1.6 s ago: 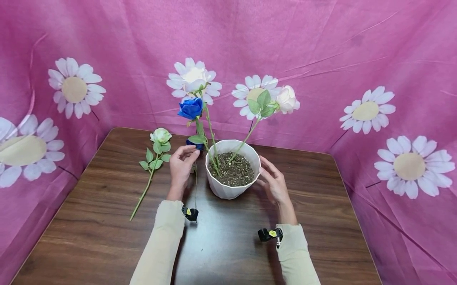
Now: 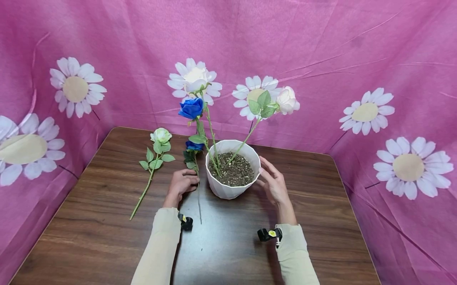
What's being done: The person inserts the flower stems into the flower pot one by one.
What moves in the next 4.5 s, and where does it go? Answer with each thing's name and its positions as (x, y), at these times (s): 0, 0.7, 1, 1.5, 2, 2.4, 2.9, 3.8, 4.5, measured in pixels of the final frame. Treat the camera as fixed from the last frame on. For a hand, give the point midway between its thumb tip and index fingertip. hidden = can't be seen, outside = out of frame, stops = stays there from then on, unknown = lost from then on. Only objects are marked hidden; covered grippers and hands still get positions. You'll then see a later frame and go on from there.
blue artificial rose: (196, 169) (195, 165) (190, 159) (174, 153) (166, 143) (161, 134) (164, 114) (225, 104) (254, 115)
left hand: (201, 177) (199, 172) (195, 167) (185, 158) (176, 146) (172, 136) (181, 125) (230, 118) (253, 132)

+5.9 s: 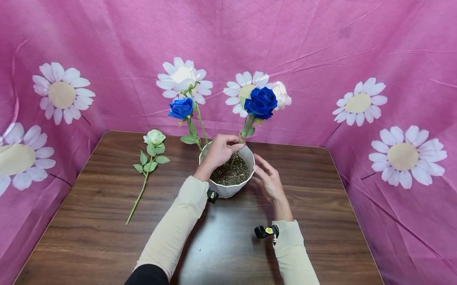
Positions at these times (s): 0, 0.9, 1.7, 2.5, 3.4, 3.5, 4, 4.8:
left hand: (249, 145) (246, 151) (231, 151) (193, 153) (150, 169) (149, 171) (149, 178) (152, 172)

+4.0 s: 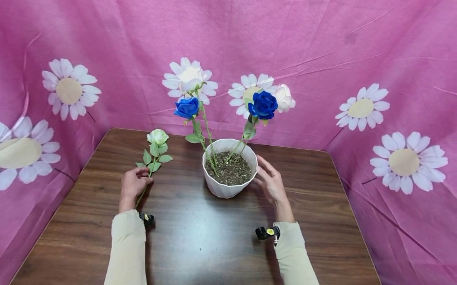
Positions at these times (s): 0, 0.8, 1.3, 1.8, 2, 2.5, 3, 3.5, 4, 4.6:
pale green artificial rose: (153, 166) (154, 164) (155, 152) (152, 148) (152, 147) (146, 142) (138, 135) (132, 125) (136, 119) (148, 106)
left hand: (152, 176) (155, 170) (160, 160) (159, 157) (159, 156) (157, 153) (155, 146) (156, 138) (163, 133) (179, 128)

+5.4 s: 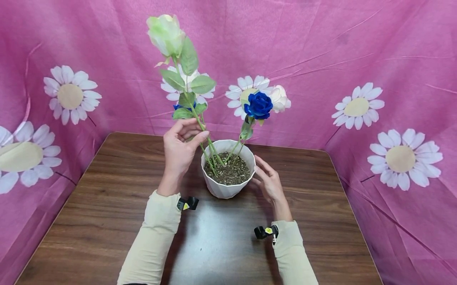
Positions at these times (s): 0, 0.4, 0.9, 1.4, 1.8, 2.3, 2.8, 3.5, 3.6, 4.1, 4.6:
pale green artificial rose: (189, 101) (214, 106) (224, 118) (226, 120) (235, 125) (238, 128) (231, 126) (233, 127) stops
left hand: (207, 126) (221, 130) (227, 138) (228, 140) (234, 142) (235, 145) (230, 146) (232, 148) (232, 147) (234, 145) (221, 148)

